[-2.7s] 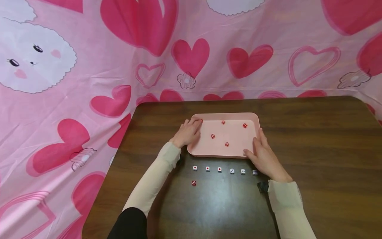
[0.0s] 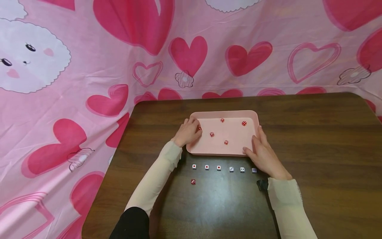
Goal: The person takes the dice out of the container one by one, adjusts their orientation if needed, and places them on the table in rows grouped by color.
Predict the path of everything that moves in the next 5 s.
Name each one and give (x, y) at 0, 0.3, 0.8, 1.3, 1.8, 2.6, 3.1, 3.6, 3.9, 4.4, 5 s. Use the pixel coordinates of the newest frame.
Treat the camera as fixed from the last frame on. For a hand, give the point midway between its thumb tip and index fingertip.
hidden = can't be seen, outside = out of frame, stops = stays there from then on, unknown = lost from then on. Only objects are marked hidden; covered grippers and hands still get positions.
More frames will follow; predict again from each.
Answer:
red die with white pips: (199, 129) (200, 129) (200, 130) (200, 131) (199, 133) (198, 134) (197, 136) (197, 139) (199, 141) (201, 145) (203, 153)
left hand: (200, 130) (200, 131) (200, 131) (200, 132) (200, 135) (199, 137) (197, 139) (198, 142) (200, 144) (203, 149) (204, 157)

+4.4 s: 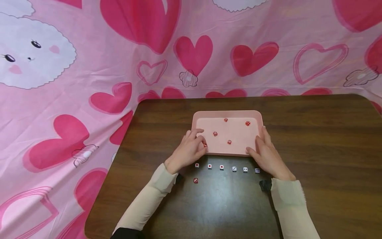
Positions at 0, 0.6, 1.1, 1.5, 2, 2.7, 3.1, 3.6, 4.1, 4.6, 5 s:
red die with white pips: (205, 145) (207, 152) (206, 158) (207, 163) (209, 168) (209, 175) stops
left hand: (206, 149) (207, 156) (206, 161) (208, 167) (209, 172) (210, 179) stops

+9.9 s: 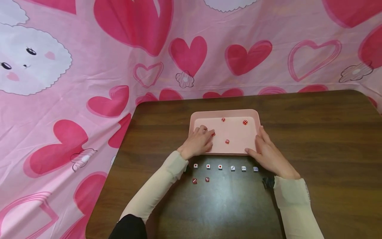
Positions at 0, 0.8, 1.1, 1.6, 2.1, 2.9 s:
red die with white pips: (213, 134) (212, 140) (212, 141) (211, 142) (211, 141) hidden

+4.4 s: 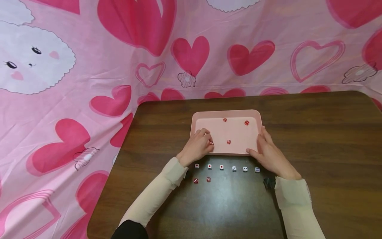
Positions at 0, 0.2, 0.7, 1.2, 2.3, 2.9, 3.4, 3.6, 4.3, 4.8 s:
red die with white pips: (211, 143) (211, 144) (212, 146) (213, 151) (218, 162) (220, 168) (221, 171) (221, 173) (221, 177) (221, 178)
left hand: (212, 145) (211, 146) (213, 149) (215, 154) (219, 165) (221, 170) (222, 174) (222, 176) (222, 179) (222, 180)

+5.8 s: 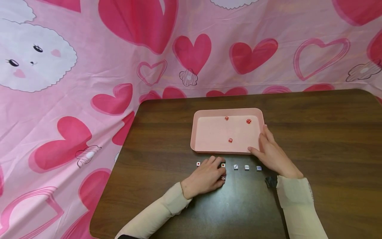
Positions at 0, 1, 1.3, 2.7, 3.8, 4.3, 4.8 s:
left hand: (224, 181) (224, 181) (225, 181) (224, 151) (229, 141) (231, 143) (231, 144)

